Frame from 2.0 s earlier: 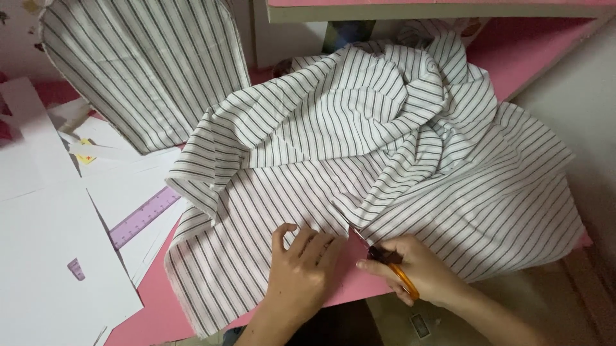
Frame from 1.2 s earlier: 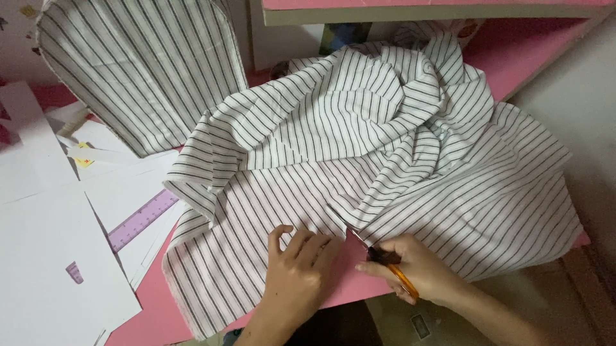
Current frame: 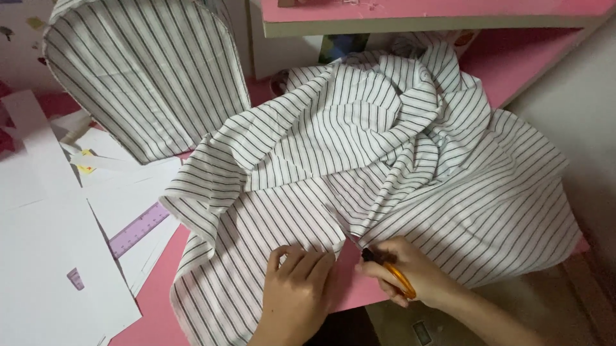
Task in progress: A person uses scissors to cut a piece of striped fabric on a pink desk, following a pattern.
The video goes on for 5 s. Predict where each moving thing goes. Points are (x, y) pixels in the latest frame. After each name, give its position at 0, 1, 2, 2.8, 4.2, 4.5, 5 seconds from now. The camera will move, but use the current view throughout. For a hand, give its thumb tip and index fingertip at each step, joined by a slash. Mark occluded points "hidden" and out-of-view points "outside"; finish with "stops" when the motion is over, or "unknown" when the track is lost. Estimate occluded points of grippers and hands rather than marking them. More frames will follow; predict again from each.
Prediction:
orange-handled scissors: (371, 255) (367, 254) (367, 254) (368, 254) (355, 239) stops
left hand: (336, 261)/(331, 260) (335, 260)/(331, 261) (337, 265)/(334, 259) (338, 266)/(335, 260) (340, 267)/(335, 268) (338, 268)/(337, 266) (342, 272)/(340, 265)
right hand: (355, 269)/(365, 279) (352, 265)/(367, 278) (353, 267)/(366, 280) (355, 266)/(368, 282) (344, 253)/(350, 264) stops

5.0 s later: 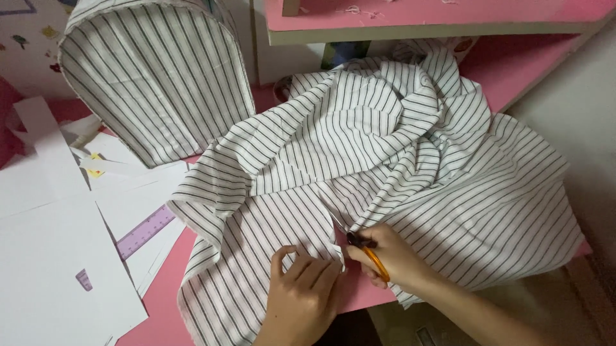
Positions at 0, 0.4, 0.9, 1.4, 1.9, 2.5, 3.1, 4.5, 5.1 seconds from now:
orange-handled scissors: (355, 240) (356, 241) (358, 241) (358, 239) (356, 241) (357, 241) (360, 242) (413, 254) (300, 159)
left hand: (345, 273)/(343, 266) (343, 271)/(341, 263) (339, 272)/(339, 264) (340, 271)/(340, 265) (340, 269)/(340, 265) (345, 272)/(340, 265) (341, 272)/(338, 268) (292, 205)/(297, 164) (321, 286)/(323, 251)
right hand: (346, 252)/(353, 264) (346, 253)/(360, 263) (349, 254)/(360, 264) (353, 254)/(365, 262) (352, 256)/(364, 267) (351, 254)/(361, 264) (350, 258)/(364, 267) (395, 270)/(410, 279) (291, 179)/(286, 144)

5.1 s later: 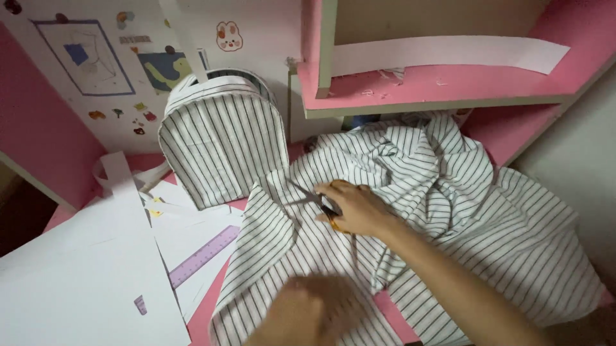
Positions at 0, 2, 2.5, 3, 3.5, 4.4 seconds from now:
orange-handled scissors: (324, 203) hidden hidden outside (425, 339) (387, 318)

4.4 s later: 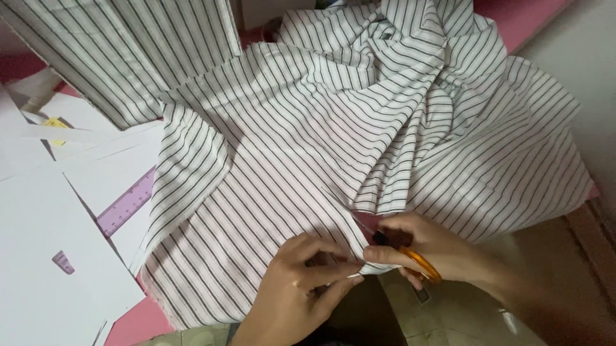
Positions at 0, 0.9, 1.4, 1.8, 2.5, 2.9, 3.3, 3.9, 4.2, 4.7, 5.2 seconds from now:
orange-handled scissors: (387, 241) (383, 240) (382, 240) (380, 241) (379, 240) (378, 241) (379, 239) (378, 241) (378, 240) (375, 240) (365, 222)
right hand: (365, 258)/(362, 257) (359, 250)/(355, 253) (357, 250)/(360, 258) (355, 253)/(365, 258) (354, 251)/(372, 269) (354, 251)/(360, 264) (357, 252)/(368, 265) (354, 253)/(370, 268) (354, 251)/(372, 269) (351, 255)/(353, 259) (345, 236)/(365, 252)

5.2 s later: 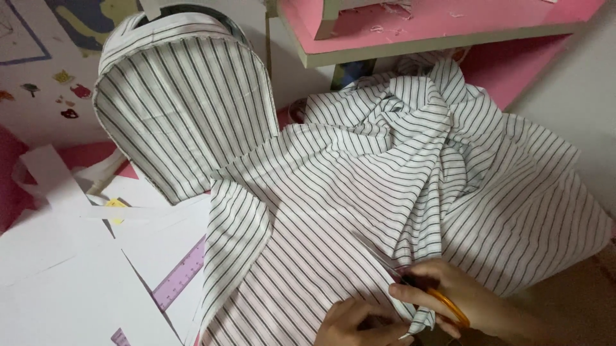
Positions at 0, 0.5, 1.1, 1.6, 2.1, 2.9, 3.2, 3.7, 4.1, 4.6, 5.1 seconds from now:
orange-handled scissors: (406, 279) (402, 278) (401, 281) (401, 280) (401, 279) (400, 280) (399, 279) (401, 279) (397, 265) (382, 259) (382, 258)
left hand: (412, 338)/(408, 327) (409, 336)/(406, 326) (412, 337)/(405, 329) (412, 339)/(404, 332) (411, 338)/(403, 329) (410, 339)/(403, 330) (410, 339)/(403, 331) (410, 339)/(403, 333) (411, 341)/(411, 332) outside/(401, 344) outside/(399, 339)
right hand: (389, 294)/(411, 310) (382, 289)/(400, 296) (377, 293)/(390, 308) (379, 294)/(403, 306) (378, 295)/(413, 304) (376, 299)/(407, 307) (378, 297)/(408, 306) (378, 299)/(405, 306) (377, 277)/(390, 290) (361, 271)/(395, 280) (361, 271)/(389, 282)

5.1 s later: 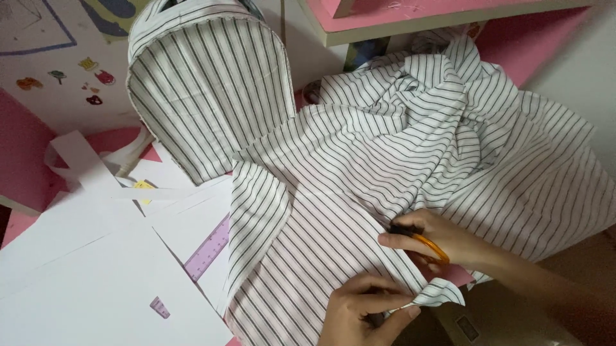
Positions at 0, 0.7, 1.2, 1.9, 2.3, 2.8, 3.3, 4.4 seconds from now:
orange-handled scissors: (398, 230) (399, 229) (399, 229) (397, 231) (392, 225) (382, 216) stops
right hand: (378, 242)/(406, 251) (380, 245)/(402, 253) (380, 244)/(400, 253) (378, 246)/(406, 251) (374, 236)/(402, 246) (367, 230)/(389, 239) (361, 224)/(390, 232) (363, 231)/(388, 236)

